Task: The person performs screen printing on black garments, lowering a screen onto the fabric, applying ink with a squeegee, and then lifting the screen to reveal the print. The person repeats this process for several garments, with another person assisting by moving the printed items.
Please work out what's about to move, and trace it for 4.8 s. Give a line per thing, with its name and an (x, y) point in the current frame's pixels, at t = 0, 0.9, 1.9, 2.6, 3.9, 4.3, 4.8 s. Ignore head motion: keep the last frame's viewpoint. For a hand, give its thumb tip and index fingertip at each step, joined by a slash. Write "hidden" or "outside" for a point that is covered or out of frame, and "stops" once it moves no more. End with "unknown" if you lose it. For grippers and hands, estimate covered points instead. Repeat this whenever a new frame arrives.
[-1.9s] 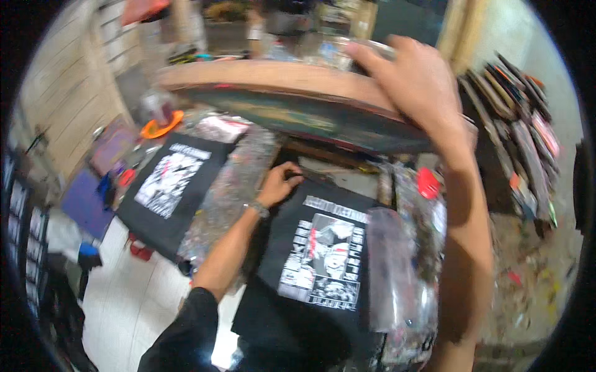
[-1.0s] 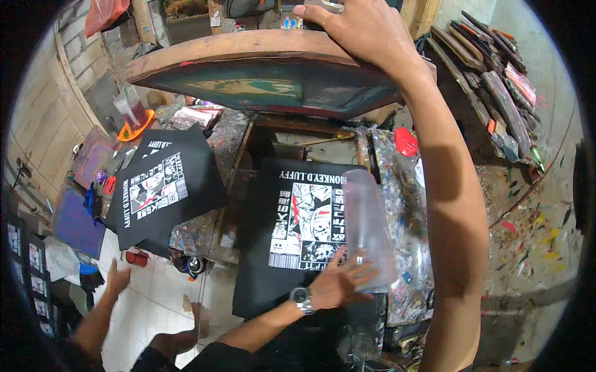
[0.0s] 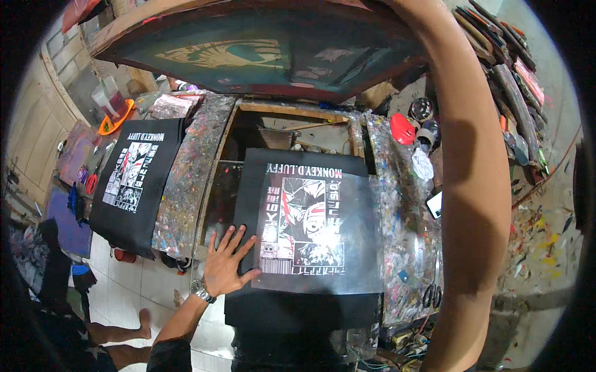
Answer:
wooden screen printing frame: (265, 51) (271, 52) (262, 180) (265, 182) (253, 50) (257, 45) (260, 50)
small squeegee: hidden hidden (293, 231) (300, 173) outside outside outside
clear plastic sheet: (319, 232) (318, 233) (373, 234) (373, 234) (373, 234) (373, 234) (323, 240)
black printed garment: (304, 224) (304, 223) (289, 304) (289, 304) (300, 223) (217, 199) (127, 202)
black printed garment: hidden hidden hidden hidden hidden (323, 244) (304, 237)
left hand: (259, 272)/(253, 238) (262, 274)/(252, 236) (231, 266)/(225, 250) (247, 276)/(232, 264) (254, 151)/(256, 143) (122, 180)/(117, 179) (251, 246)/(247, 223)
right hand: outside outside (285, 240)/(296, 228) (297, 182)/(298, 168) outside outside outside

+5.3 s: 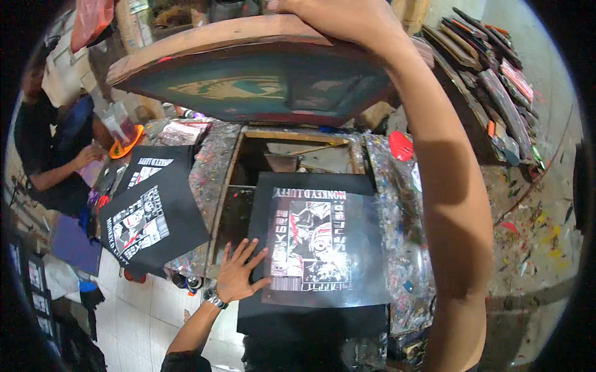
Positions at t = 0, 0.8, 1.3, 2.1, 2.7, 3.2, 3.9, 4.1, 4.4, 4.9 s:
wooden screen printing frame: (265, 79) (262, 76) (267, 79) (263, 149) (269, 205) (269, 205) (254, 154) (264, 96) (247, 97) (244, 91)
small squeegee: hidden hidden hidden (303, 95) (308, 232) (302, 246) (295, 99) (306, 34) (284, 21) (291, 23)
clear plastic sheet: (326, 249) (325, 248) (328, 248) (400, 269) (400, 269) (400, 269) (350, 256) (361, 240) stops
black printed garment: (312, 245) (311, 243) (310, 242) (293, 316) (293, 316) (293, 316) (293, 316) (293, 316) (303, 245) (310, 237)
left hand: (270, 280)/(267, 251) (270, 282)/(263, 248) (271, 285)/(263, 248) (250, 209)/(230, 169) (256, 291)/(243, 279) (254, 293)/(239, 283) (325, 290)/(314, 263) (346, 281)/(344, 258) (261, 177)/(259, 167) (265, 165)/(262, 157)
right hand: (284, 2)/(333, 11) outside outside (275, 118)/(317, 100) (312, 237)/(310, 228) (304, 249)/(301, 238) (269, 125)/(318, 111) (274, 44)/(328, 49) (260, 25)/(314, 31) (260, 22)/(314, 26)

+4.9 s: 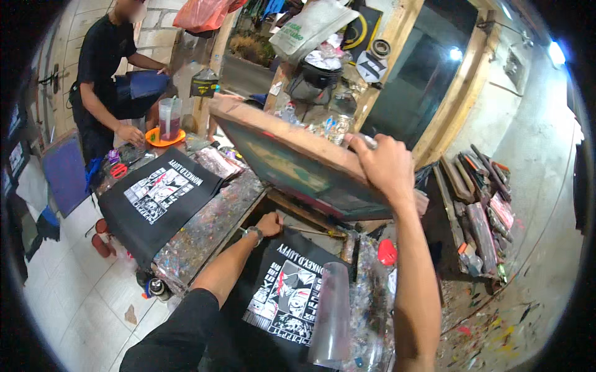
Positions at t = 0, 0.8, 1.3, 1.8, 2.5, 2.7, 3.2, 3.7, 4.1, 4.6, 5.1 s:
wooden screen printing frame: (307, 167) (319, 166) (320, 160) (317, 157) (317, 161) (319, 160) (314, 153) (281, 237) (272, 257) stops
small squeegee: (365, 141) (379, 133) hidden hidden hidden hidden hidden (300, 268) (277, 299) (302, 249) (302, 253)
clear plastic sheet: (332, 314) (332, 315) (303, 310) (303, 311) (302, 311) (304, 311) (306, 311) (376, 333) stops
black printed garment: (289, 299) (183, 213) (183, 213) (183, 213) (183, 213) (183, 213) (183, 213) hidden hidden hidden hidden
black printed garment: hidden (297, 302) (297, 304) (294, 300) (293, 300) (294, 300) (254, 347) stops
left hand: (278, 226)/(278, 220) (305, 365)/(323, 347) (240, 323)/(249, 299) (237, 323)/(246, 294) (235, 327)/(244, 294) (235, 327)/(244, 293) (250, 333)/(259, 304) (228, 263)/(235, 239) (231, 318)/(223, 299) (228, 321)/(219, 303) (226, 321)/(215, 302)
right hand: (349, 133)/(376, 148) (365, 131)/(387, 142) (368, 121)/(390, 136) (368, 119)/(386, 126) (364, 111)/(376, 109) (366, 110)/(384, 109) (369, 112)/(387, 119) (291, 271)/(312, 263) (278, 304)/(277, 296) (300, 259)/(302, 252) (301, 259)/(303, 248)

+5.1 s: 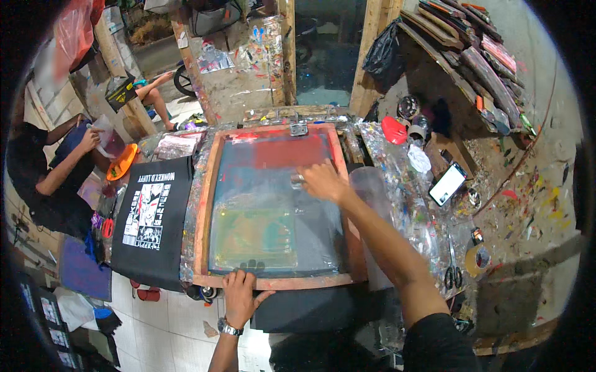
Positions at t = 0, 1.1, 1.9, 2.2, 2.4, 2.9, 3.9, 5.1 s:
wooden screen printing frame: (277, 200) (255, 96) (267, 79) (264, 84) (254, 86) (259, 81) hidden (255, 77)
small squeegee: (302, 179) (303, 31) (297, 3) (289, 9) (293, 14) hidden hidden hidden
clear plastic sheet: (374, 219) (372, 232) (390, 238) (390, 238) (366, 239) (346, 238) (336, 239) (336, 240)
black printed garment: (307, 307) (307, 307) (243, 227) (168, 227) (159, 232) (159, 232) (159, 232) hidden
left hand: (273, 292)/(252, 281) (369, 281)/(362, 252) (134, 213)/(132, 213) (145, 249)/(130, 238) (338, 290)/(342, 269) (291, 288)/(282, 259) (290, 286)/(279, 256) (293, 287)/(277, 253)
right hand: (305, 186)/(300, 173) (281, 45)/(329, 43) (279, 11)/(310, 11) (281, 18)/(318, 20) (274, 22)/(316, 24) (280, 2)/(322, 10) unknown

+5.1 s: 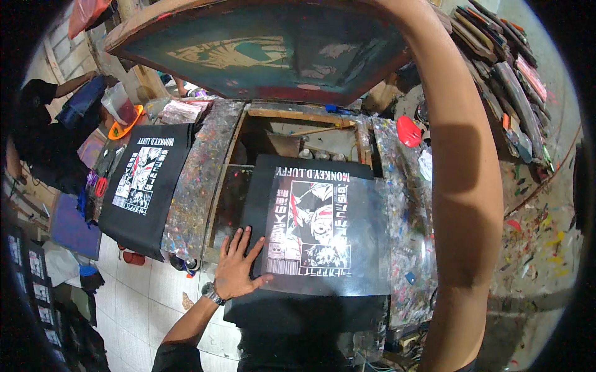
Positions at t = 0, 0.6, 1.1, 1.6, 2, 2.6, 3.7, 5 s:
wooden screen printing frame: (263, 48) (268, 53) (264, 174) (265, 187) (265, 187) (268, 167) (246, 64) (263, 54)
small squeegee: hidden hidden (288, 216) (309, 191) (298, 216) (309, 202) outside hidden
clear plastic sheet: (326, 235) (339, 236) (413, 233) (413, 233) (413, 233) (413, 233) hidden (323, 234)
black printed garment: (310, 228) (279, 311) (279, 311) (279, 311) (279, 311) (279, 311) (286, 243) (80, 294)
left hand: (272, 277)/(261, 238) (298, 273)/(299, 246) (225, 248)/(224, 230) (256, 276)/(242, 263) (254, 279)/(239, 266) (250, 245)/(235, 228) (260, 147)/(257, 140) (263, 263)/(260, 233)
right hand: outside outside (278, 226)/(298, 206) (306, 200)/(308, 190) (307, 220)/(301, 209) (278, 213)/(318, 196) outside outside

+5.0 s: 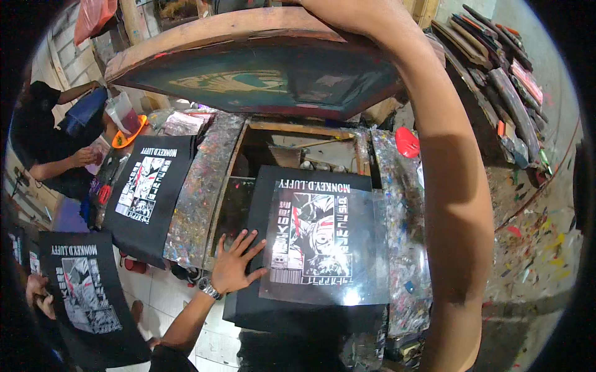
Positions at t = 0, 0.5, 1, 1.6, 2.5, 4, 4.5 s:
wooden screen printing frame: (265, 69) (270, 70) (271, 75) (268, 72) (268, 69) (269, 196) (269, 196)
small squeegee: hidden hidden hidden hidden hidden (301, 198) (295, 271)
clear plastic sheet: (324, 245) (325, 246) (323, 247) (322, 246) (324, 246) (368, 240) (368, 240)
black printed garment: (313, 238) (310, 238) (309, 237) (309, 238) (309, 237) (290, 310) (290, 310)
left hand: (265, 272)/(262, 243) (261, 273)/(259, 243) (265, 276)/(259, 241) (267, 278)/(260, 242) (266, 273)/(264, 248) (256, 288)/(241, 276) (255, 287)/(239, 275)
right hand: outside/(335, 2) outside outside outside outside (303, 197)/(305, 186) (303, 270)/(302, 262)

